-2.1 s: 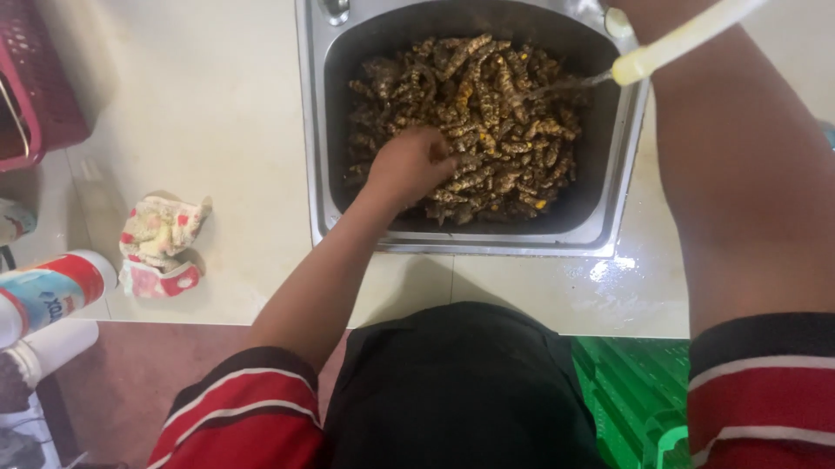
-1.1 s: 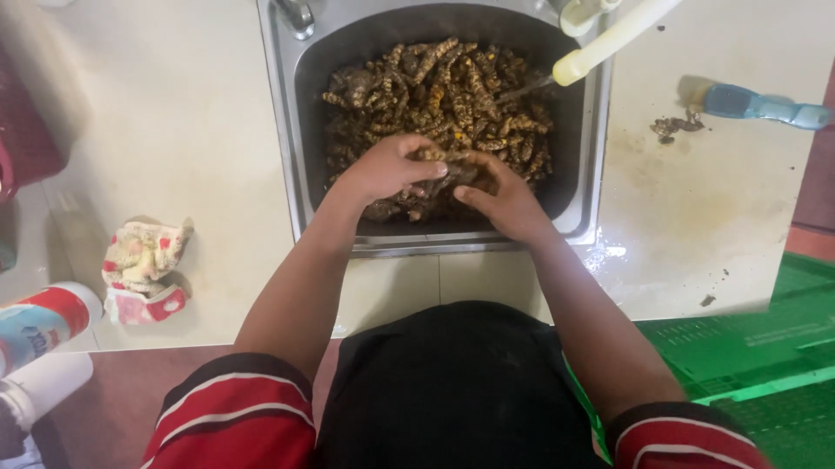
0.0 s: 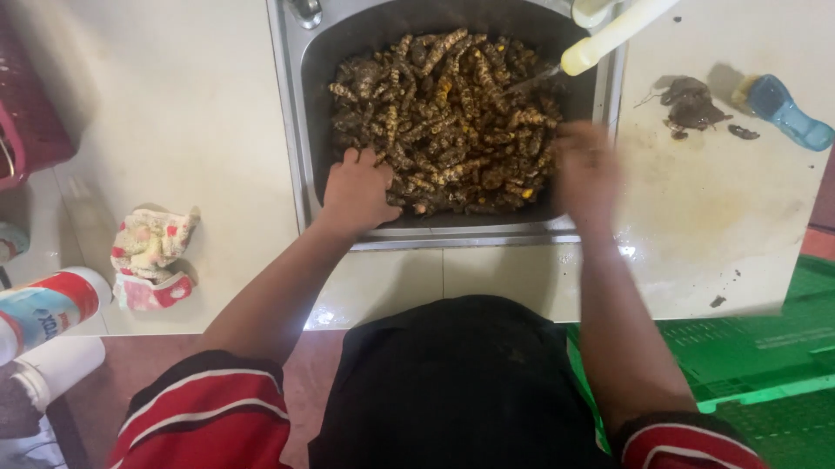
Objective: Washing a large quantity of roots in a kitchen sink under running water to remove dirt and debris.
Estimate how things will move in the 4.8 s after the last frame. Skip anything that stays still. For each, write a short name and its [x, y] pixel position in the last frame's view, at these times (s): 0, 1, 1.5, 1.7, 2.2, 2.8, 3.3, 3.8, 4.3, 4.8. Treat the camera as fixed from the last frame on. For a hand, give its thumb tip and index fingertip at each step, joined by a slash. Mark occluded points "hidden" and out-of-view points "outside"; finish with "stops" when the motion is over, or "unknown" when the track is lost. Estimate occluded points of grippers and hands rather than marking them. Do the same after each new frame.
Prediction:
thick root with orange cut end: hidden [509, 94] [573, 61] [571, 61] [558, 72] [553, 79] [566, 75] [574, 75] [532, 79] [560, 86]
left hand: [396, 211]/[380, 190] [492, 81]/[491, 81] [528, 37]/[527, 76] [529, 50]/[518, 76] [516, 50]/[520, 79] [527, 68]/[534, 98] [551, 55]/[552, 59] [538, 43]/[546, 79] [517, 61]/[536, 68] [529, 67]/[539, 96]
right hand: [568, 147]/[569, 130] [527, 92]/[513, 100] [527, 93]/[535, 91] [529, 96]/[530, 94] [540, 113]/[537, 81] [584, 89]/[577, 83] [620, 96]/[621, 83] [534, 96]/[542, 87] [671, 88]/[677, 67] [520, 116]/[540, 99]

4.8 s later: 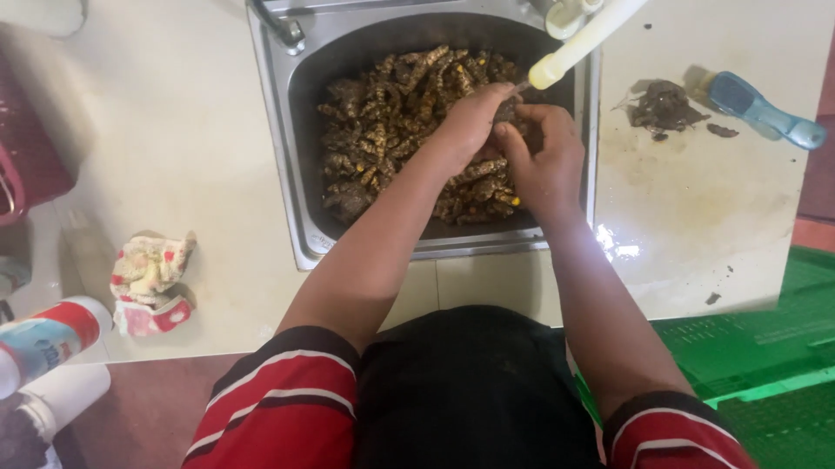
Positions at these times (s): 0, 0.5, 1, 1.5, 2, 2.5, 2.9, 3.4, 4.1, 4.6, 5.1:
pile of turmeric roots: [415, 130] [415, 130] [415, 130] [415, 130] [415, 130] [415, 130] [415, 130] [415, 130] [415, 130] [432, 148] [414, 143]
thick root with orange cut end: [508, 115] [477, 110] [485, 112] [472, 118] [428, 84] stops
left hand: [507, 83]/[520, 109] [484, 80]/[492, 99] [505, 91]/[518, 91] [475, 75]/[486, 87] [440, 162]/[439, 149] [427, 118]/[413, 103] [426, 177]/[431, 164] [452, 155]/[452, 153] [385, 176]/[352, 147] [401, 165]/[362, 143] [433, 165]/[397, 146]
right hand: [502, 130]/[520, 113] [514, 100]/[508, 104] [660, 108]/[659, 94] [497, 93]/[489, 111] [477, 108]/[468, 93] [457, 161]/[463, 142] [606, 116]/[609, 101] [474, 149]/[475, 137] [557, 140]/[554, 124] [502, 168]/[519, 147] [459, 147]/[478, 135]

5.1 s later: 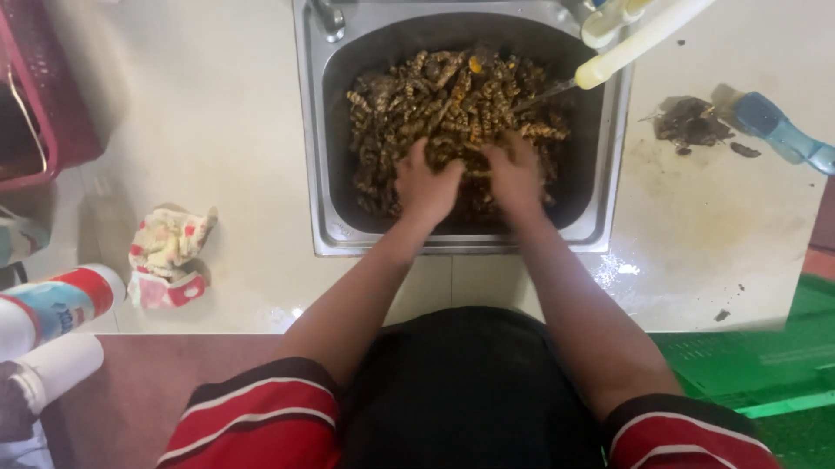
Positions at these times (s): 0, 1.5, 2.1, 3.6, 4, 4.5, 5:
small knobbly turmeric root: hidden hidden hidden [536, 104] [537, 93] [550, 104] [520, 115]
left hand: [459, 158]/[423, 138] [407, 103]/[380, 128] [414, 103]/[415, 115] [535, 115]/[517, 104] [538, 113]/[522, 96] [542, 127]/[534, 94] [543, 112]/[525, 99]
right hand: [485, 144]/[504, 134] [526, 98]/[550, 110] [535, 96]/[527, 107] [558, 109]/[548, 106] [559, 93]/[552, 91] [542, 106]/[547, 109] [541, 124]/[547, 105]

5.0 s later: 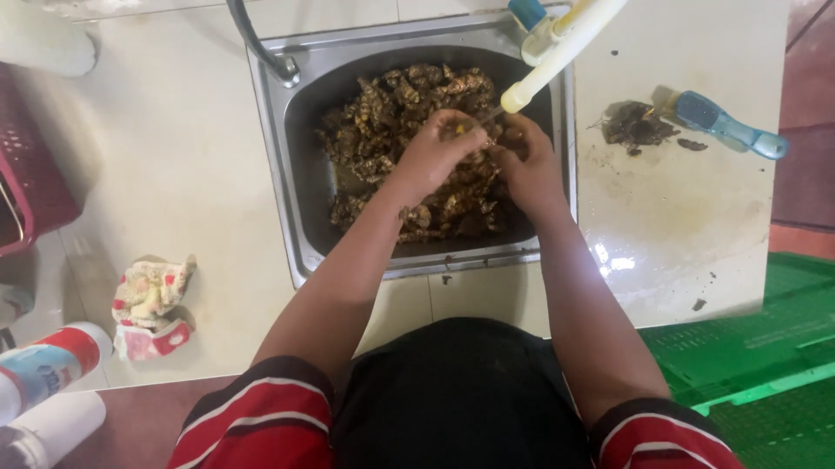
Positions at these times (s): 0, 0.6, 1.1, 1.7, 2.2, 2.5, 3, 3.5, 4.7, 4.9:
small knobbly turmeric root: [470, 133] [489, 131] [488, 127] [473, 105] hidden hidden hidden hidden hidden hidden
handful of turmeric roots: hidden hidden hidden hidden hidden [426, 186] [480, 142] [496, 132] [478, 124] [473, 122]
left hand: [487, 129]/[474, 117] [493, 97]/[487, 106] [497, 96]/[500, 124] [451, 60]/[470, 117] [453, 114]/[457, 115] [451, 135]/[454, 135] [483, 115]/[474, 103] [514, 117]/[511, 103] [482, 126]/[482, 100] [482, 127]/[486, 95]
right hand: [490, 140]/[494, 121] [485, 137]/[492, 134] [492, 140]/[495, 154] [434, 181]/[438, 163] [435, 195]/[436, 197] [409, 205]/[412, 194] [483, 117]/[469, 124] [512, 110]/[487, 125] [490, 98]/[482, 115] [492, 95]/[486, 135]

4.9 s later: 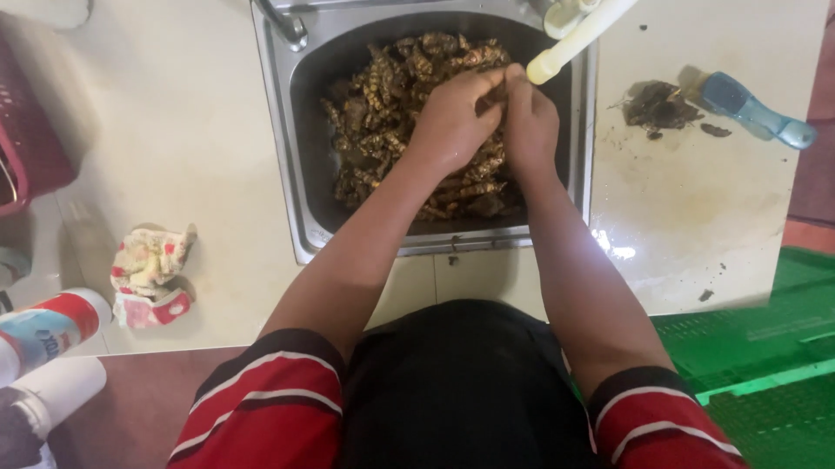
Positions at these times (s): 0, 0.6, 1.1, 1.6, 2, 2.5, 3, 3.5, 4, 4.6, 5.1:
handful of turmeric roots: [493, 99] [464, 100] hidden hidden hidden hidden hidden hidden hidden hidden hidden
bunch of ridged turmeric roots: hidden hidden [379, 136] [401, 152] [436, 134] [491, 118] [454, 124] [492, 113] [490, 102] [491, 95] [479, 118]
left hand: [502, 104]/[508, 70] [461, 108]/[473, 86] [391, 127]/[375, 132] [413, 155]/[400, 139] [410, 143]/[406, 126] [488, 139]/[486, 111] [454, 141]/[450, 108] [469, 118]/[472, 95] [481, 76]/[483, 95] [486, 63]/[481, 92] [479, 72]/[485, 87]
right hand: [516, 70]/[506, 113] [476, 75]/[464, 69] [493, 70]/[478, 64] [494, 102]/[481, 86] [488, 120]/[481, 104] [509, 107]/[507, 106] [557, 103]/[550, 84] [531, 98]/[521, 95] [490, 115]/[504, 132] [493, 115]/[498, 137] [500, 106]/[496, 118]

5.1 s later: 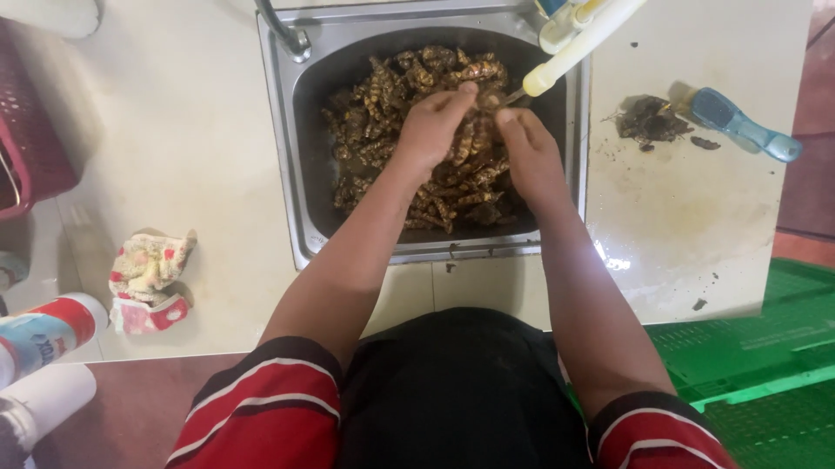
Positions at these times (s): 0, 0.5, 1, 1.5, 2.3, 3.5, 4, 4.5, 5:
bunch of ridged turmeric roots: [476, 128] [468, 131] [482, 121] [477, 97] [479, 124] hidden hidden hidden hidden
muddy brown root chunk: hidden hidden hidden hidden hidden [422, 83] [451, 112] [508, 121] [500, 116]
left hand: [476, 84]/[482, 99] [467, 94]/[461, 105] [469, 105]/[467, 118] [476, 105]/[474, 102] [494, 133]/[488, 157] [432, 107]/[440, 78] [451, 101]/[445, 88] [518, 62]/[522, 76] [502, 113]/[494, 95]
right hand: [496, 117]/[493, 129] [483, 141]/[489, 137] [473, 135]/[476, 144] [469, 131]/[471, 130] [473, 178]/[478, 176] [499, 182]/[504, 172] [504, 176]/[511, 163] [502, 143]/[511, 107] [500, 123]/[492, 112]

